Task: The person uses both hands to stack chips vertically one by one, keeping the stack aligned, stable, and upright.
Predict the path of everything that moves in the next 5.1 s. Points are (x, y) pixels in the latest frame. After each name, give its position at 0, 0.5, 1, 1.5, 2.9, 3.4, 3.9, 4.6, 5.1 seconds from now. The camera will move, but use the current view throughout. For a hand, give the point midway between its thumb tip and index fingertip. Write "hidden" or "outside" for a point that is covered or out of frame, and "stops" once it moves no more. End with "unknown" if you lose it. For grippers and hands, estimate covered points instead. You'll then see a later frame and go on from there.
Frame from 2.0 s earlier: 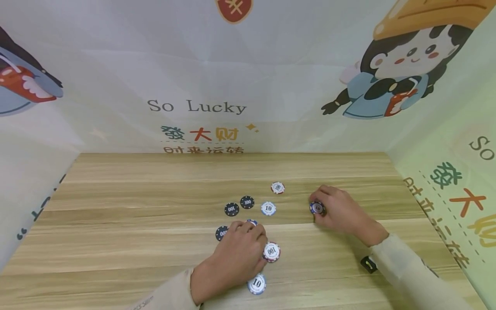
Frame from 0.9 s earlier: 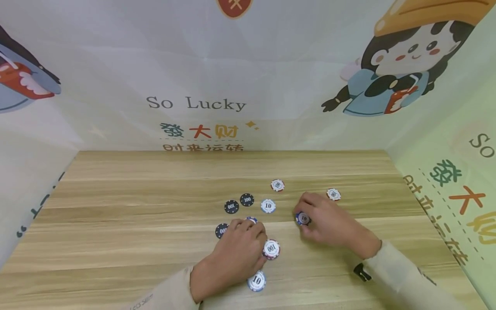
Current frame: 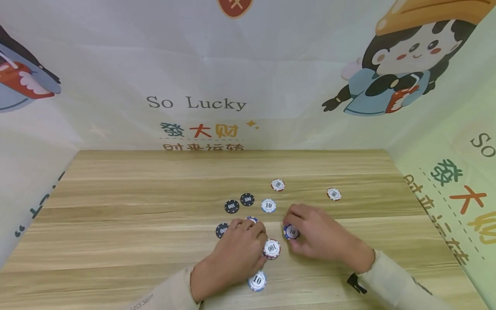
dark blue 10 poker chip: (291, 232) (283, 239) (276, 245) (272, 248) stops
left hand: (259, 239) (259, 238) (259, 238) (259, 237) (259, 237) (259, 238) (259, 239) (249, 229) (247, 218)
right hand: (279, 227) (271, 234) (267, 240) (265, 244) (264, 245) (263, 244) (265, 241) stops

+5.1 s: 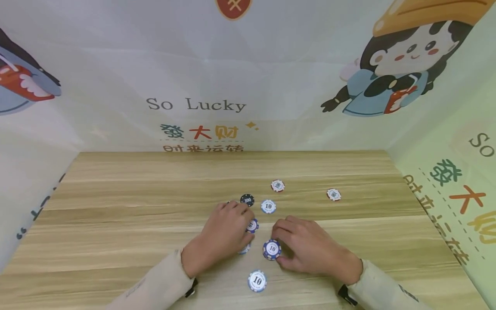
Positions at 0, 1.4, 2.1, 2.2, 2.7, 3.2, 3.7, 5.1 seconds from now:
dark blue 10 poker chip: (252, 226) (253, 229) (266, 242) (268, 243) (271, 247) stops
left hand: (247, 219) (245, 223) (261, 236) (263, 237) (265, 239) (266, 240) (265, 239) (238, 238)

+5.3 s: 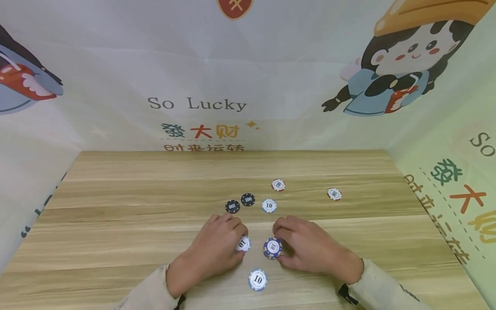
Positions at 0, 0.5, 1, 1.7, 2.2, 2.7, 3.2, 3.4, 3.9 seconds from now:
light blue 10 poker chip: (243, 244) (245, 242) (254, 241) (267, 243) (272, 246) stops
left hand: (239, 237) (240, 235) (249, 233) (262, 236) (266, 238) (267, 238) (267, 239) (264, 240) (256, 263)

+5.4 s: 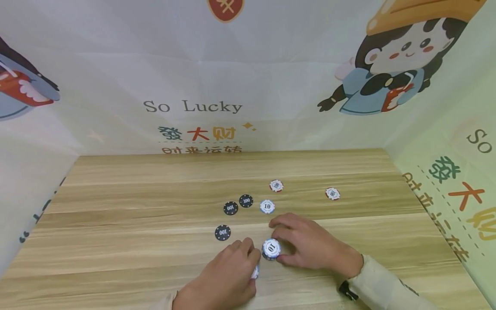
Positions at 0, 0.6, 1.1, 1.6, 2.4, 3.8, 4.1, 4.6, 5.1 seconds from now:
light blue 10 poker chip: (254, 271) (254, 259) (262, 251) (270, 248) stops
left hand: (249, 259) (249, 250) (257, 244) (264, 241) (269, 242) (232, 227) (225, 226) (222, 226) (228, 225)

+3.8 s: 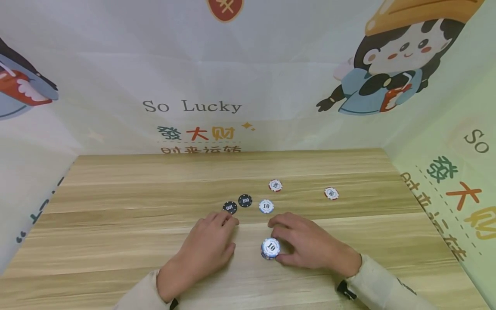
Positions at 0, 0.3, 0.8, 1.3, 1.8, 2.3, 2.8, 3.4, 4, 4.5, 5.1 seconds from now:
black 100 poker chip: hidden (224, 233) (223, 234) (230, 234) (242, 236) (254, 240) (263, 243) (270, 245) stops
left hand: (231, 227) (224, 226) (221, 226) (227, 225) (239, 227) (251, 231) (259, 234) (265, 236) (266, 242) (266, 240) (258, 240)

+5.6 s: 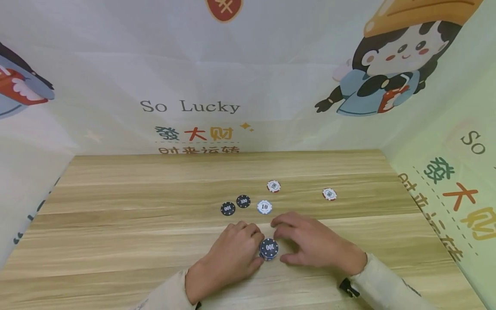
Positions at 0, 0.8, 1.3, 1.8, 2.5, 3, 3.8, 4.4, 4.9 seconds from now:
red and white poker chip: (329, 195) (330, 194) (330, 194) (329, 195) (327, 199) (319, 204) (304, 216) (295, 224) (284, 233)
right hand: (270, 241) (303, 202) (313, 193) (316, 193) (314, 197) (307, 202) (292, 213) (282, 221) (274, 230)

